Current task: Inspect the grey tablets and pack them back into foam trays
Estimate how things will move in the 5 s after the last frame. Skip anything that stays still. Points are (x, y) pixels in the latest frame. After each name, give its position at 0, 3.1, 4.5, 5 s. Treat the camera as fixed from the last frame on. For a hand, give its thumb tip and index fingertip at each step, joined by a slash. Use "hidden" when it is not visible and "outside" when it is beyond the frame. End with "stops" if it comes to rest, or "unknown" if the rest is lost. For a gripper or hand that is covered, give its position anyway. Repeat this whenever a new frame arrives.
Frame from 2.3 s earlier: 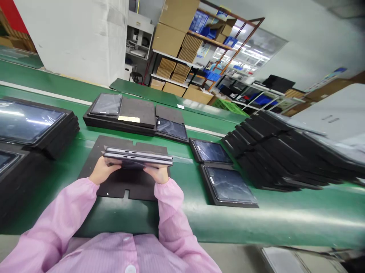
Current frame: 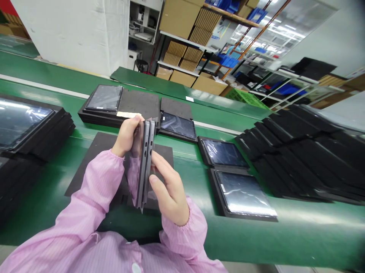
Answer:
grey tablet in clear film: (141, 163) (130, 150) (142, 157) (143, 162)
grey tablet in clear film: (149, 163) (137, 150) (152, 154) (150, 162)
right hand: (149, 174)/(144, 146) (137, 183)/(132, 160) unknown

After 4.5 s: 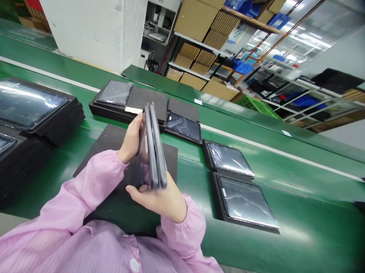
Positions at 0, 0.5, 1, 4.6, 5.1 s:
grey tablet in clear film: (148, 148) (149, 153) (155, 143) (170, 150) (157, 128)
grey tablet in clear film: (159, 146) (156, 153) (163, 143) hidden (162, 129)
left hand: (142, 108)/(147, 122) (148, 115)/(156, 120) (153, 108)/(158, 115) unknown

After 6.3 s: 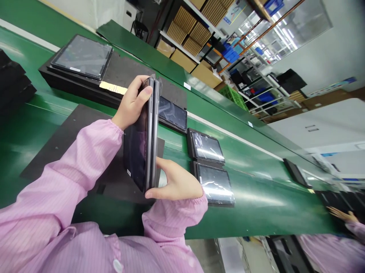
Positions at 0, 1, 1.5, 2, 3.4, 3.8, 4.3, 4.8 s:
grey tablet in clear film: (143, 135) (160, 168) (163, 181) (108, 162) hidden hidden (90, 149) (77, 152)
grey tablet in clear film: (155, 135) (204, 186) (224, 221) (120, 179) hidden (106, 145) (151, 158) (148, 168)
left hand: (150, 85)/(153, 85) (188, 158)/(197, 116) (203, 158)/(199, 132) (93, 139)/(129, 111) unknown
right hand: (142, 198)/(139, 170) (182, 148)/(182, 123) (191, 152)/(187, 141) (141, 134)/(123, 134) (34, 234)/(49, 232) (143, 160)/(145, 156) (174, 179)/(170, 173) (123, 188)/(124, 177)

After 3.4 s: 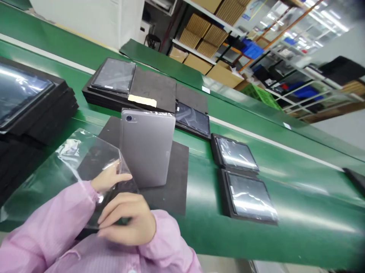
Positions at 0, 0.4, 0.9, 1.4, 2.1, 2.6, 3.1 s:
grey tablet in clear film: hidden hidden (124, 157) (113, 159) (128, 161) (130, 158) hidden
grey tablet in clear film: hidden (144, 155) (184, 168) (182, 178) (170, 183) stops
right hand: (99, 231)/(107, 231) (174, 169)/(174, 164) (208, 190)/(201, 184) (152, 196)/(153, 185) (156, 171)/(155, 171) (64, 257)/(70, 258) (170, 180)/(169, 172)

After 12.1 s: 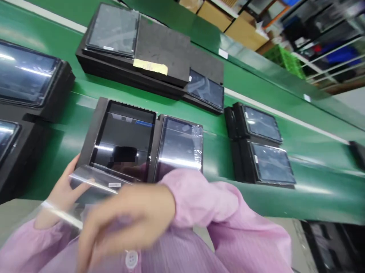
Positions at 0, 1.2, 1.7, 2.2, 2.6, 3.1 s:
grey tablet in clear film: (180, 148) (180, 148) (180, 148) (180, 148) (180, 157) (176, 155)
left hand: (93, 173)/(82, 153) (156, 185)/(159, 157) (154, 183)/(159, 155) (155, 184)/(161, 157) (159, 182)/(155, 154) (172, 176)/(160, 152)
right hand: (88, 270)/(87, 268) (192, 140)/(187, 140) unknown

